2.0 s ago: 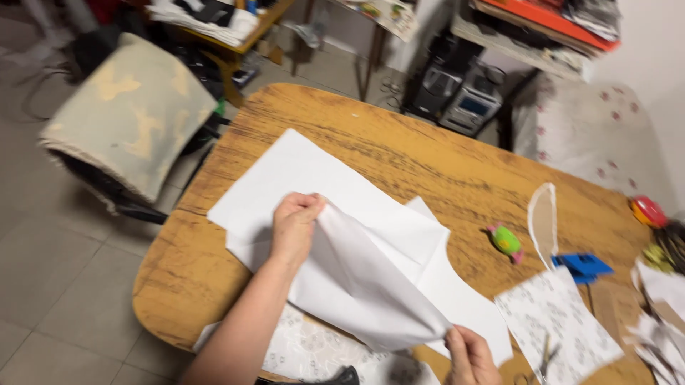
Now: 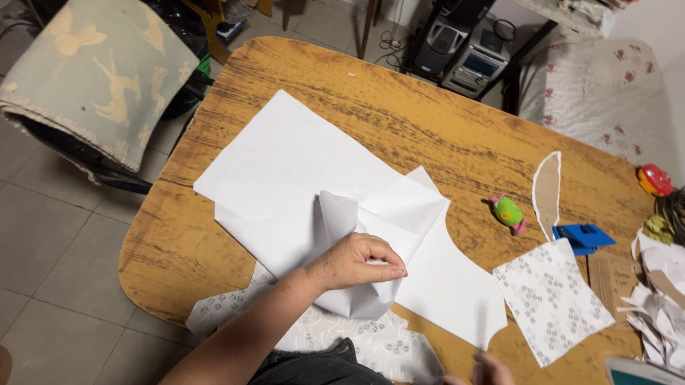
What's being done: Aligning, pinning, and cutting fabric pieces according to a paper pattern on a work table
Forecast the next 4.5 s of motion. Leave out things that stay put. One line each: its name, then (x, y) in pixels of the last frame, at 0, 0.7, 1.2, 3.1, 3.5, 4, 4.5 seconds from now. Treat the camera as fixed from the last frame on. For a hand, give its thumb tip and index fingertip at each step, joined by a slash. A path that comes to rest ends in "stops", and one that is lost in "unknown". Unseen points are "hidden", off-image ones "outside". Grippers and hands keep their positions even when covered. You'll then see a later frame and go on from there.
large white fabric piece: (359, 241) (346, 228) (349, 228) (352, 338) (333, 336) (324, 326) (321, 330)
metal scissors: (482, 342) (415, 304) (435, 314) hidden (430, 332) (417, 347) (417, 347)
long white fabric strip: hidden hidden hidden (388, 280) (388, 280) (388, 279) (414, 271)
left hand: (401, 274)/(404, 273) (391, 279)/(407, 281) (403, 281)/(403, 281) (290, 307)/(295, 301) (309, 295)/(304, 235) (313, 249)/(311, 246) (338, 276)/(334, 253)
right hand: (443, 374)/(478, 354) (401, 346)/(428, 313) (411, 335)/(435, 318) unknown

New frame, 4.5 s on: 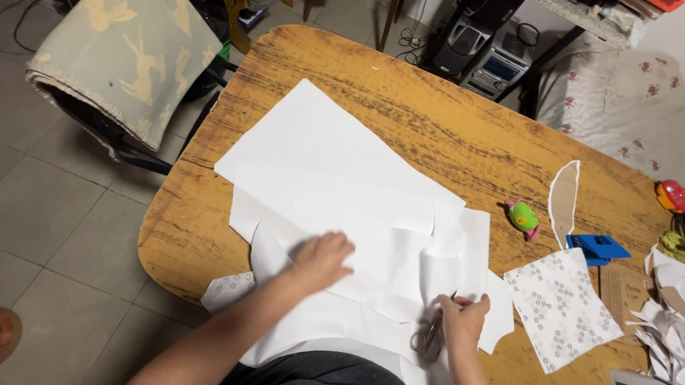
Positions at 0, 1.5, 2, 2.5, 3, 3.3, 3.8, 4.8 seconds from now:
long white fabric strip: (428, 267) (409, 252) (399, 252) (401, 253) (438, 226) (458, 264) (464, 267) (470, 283)
left hand: (351, 267)/(348, 243) (360, 229)/(353, 226) (295, 189)/(295, 183) (243, 144)/(236, 134) (440, 253)/(445, 248) (440, 257)/(441, 253) (443, 265)/(449, 263) (450, 291)/(463, 277)
right hand: (446, 297)/(487, 297) (458, 266)/(466, 261) (505, 314)/(504, 312) (578, 317)/(586, 311) (442, 263)/(451, 261) (454, 267)/(469, 265) (454, 273)/(466, 264) (454, 284)/(499, 262)

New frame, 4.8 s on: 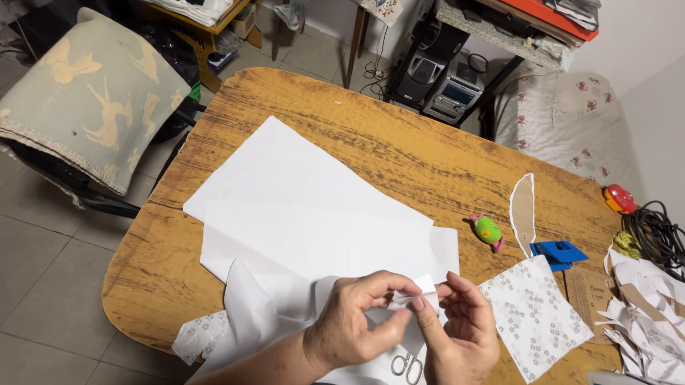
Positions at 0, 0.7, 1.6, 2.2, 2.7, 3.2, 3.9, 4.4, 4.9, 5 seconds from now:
metal scissors: (410, 361) (410, 361) (410, 361) (410, 361) (410, 361) (410, 361) (410, 361) (419, 338) (440, 347) (453, 341)
long white fabric strip: (417, 299) (409, 328) (412, 334) (413, 338) (412, 334) (374, 274) (396, 312) (400, 306) (388, 288) (392, 291)
left hand: (406, 309)/(417, 294) (415, 295)/(414, 289) (425, 315)/(428, 287) (428, 322)/(435, 300) (415, 296)/(428, 281) (306, 189)/(306, 177) (413, 336)/(417, 299) (408, 291)/(415, 289) (399, 288)/(399, 288) (404, 290)/(403, 290)
right hand: (415, 303)/(454, 277) (429, 301)/(438, 297) (434, 321)/(439, 317) (435, 317)/(438, 319) (406, 321)/(432, 294) (440, 331)/(442, 326) (411, 319)/(404, 309) (406, 360)/(422, 350) (419, 358)/(438, 323) (417, 370)/(442, 325)

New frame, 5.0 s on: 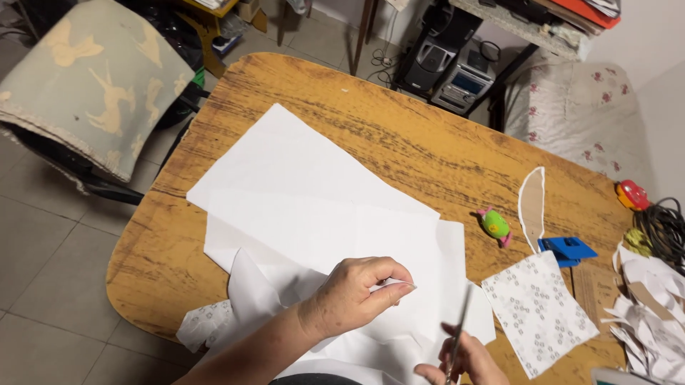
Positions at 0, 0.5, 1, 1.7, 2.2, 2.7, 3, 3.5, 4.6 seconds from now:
metal scissors: (457, 340) (424, 327) (424, 327) (528, 363) (515, 371) stops
long white fabric strip: (396, 289) (396, 299) (397, 300) (388, 277) (415, 300) (407, 278) (386, 299) stops
left hand: (408, 288)/(408, 288) (400, 308)/(413, 304) (407, 304)/(417, 306) (401, 275)/(404, 270) (430, 307)/(421, 297) (383, 276)/(384, 280) (400, 288)/(388, 299) (400, 306)/(411, 275) (391, 301)/(376, 304)
right hand: (419, 366)/(445, 322) (391, 361)/(420, 321) (395, 363)/(421, 319) (489, 335)/(513, 334) (438, 315)/(438, 302) (478, 293)/(516, 273) (404, 300)/(407, 291) (411, 299)/(415, 291) (403, 303)/(399, 297)

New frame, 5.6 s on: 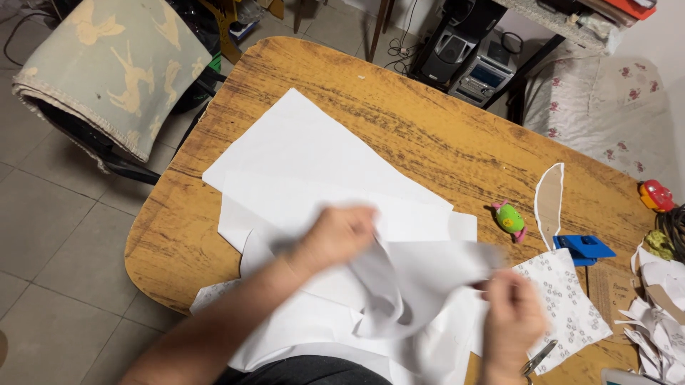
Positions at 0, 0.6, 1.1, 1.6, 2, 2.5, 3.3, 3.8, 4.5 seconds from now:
large white fabric piece: (326, 326) (326, 326) (326, 326) (336, 314) (343, 315) (343, 310) (343, 305) (367, 250) (354, 252)
long white fabric strip: (417, 280) (390, 251) (370, 269) (371, 260) stops
left hand: (366, 231)/(366, 235) (252, 201)/(263, 188) (246, 226)/(253, 200) (247, 346)/(289, 333) (231, 356)/(277, 344) (212, 378)/(263, 340) (226, 337)/(232, 333) (245, 220)/(244, 231) (233, 233)/(216, 254)
right hand: (500, 279)/(495, 280) (544, 324)/(537, 327) (473, 330)/(484, 321) outside/(418, 365) (438, 347)/(431, 342) (437, 341)/(433, 334) (438, 342)/(437, 329) (448, 320)/(461, 310) (481, 351)/(481, 345)

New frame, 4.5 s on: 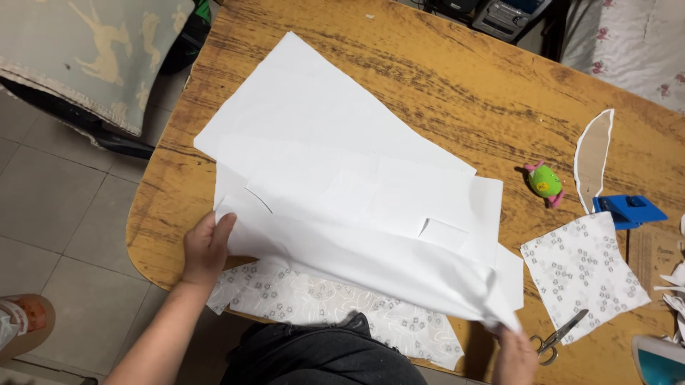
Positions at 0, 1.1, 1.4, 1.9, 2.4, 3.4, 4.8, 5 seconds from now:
large white fabric piece: (359, 262) (343, 279) (337, 274) (344, 276) (349, 280) (354, 285) stops
long white fabric strip: (359, 222) (376, 232) (373, 238) (377, 238) (381, 247) (387, 256) stops
left hand: (230, 217)/(214, 241) (359, 245)/(356, 227) (358, 241)/(356, 228) (360, 248)/(357, 242) (372, 251)/(351, 244) (374, 257)/(353, 250) (376, 258)/(355, 248) (373, 256)/(373, 236)
right hand: (503, 324)/(502, 317) (382, 253)/(392, 237) (382, 256)/(388, 249) (375, 252)/(386, 248) (393, 263)/(395, 259) (395, 269)/(409, 277) (397, 266)/(409, 254) (396, 265)/(407, 254)

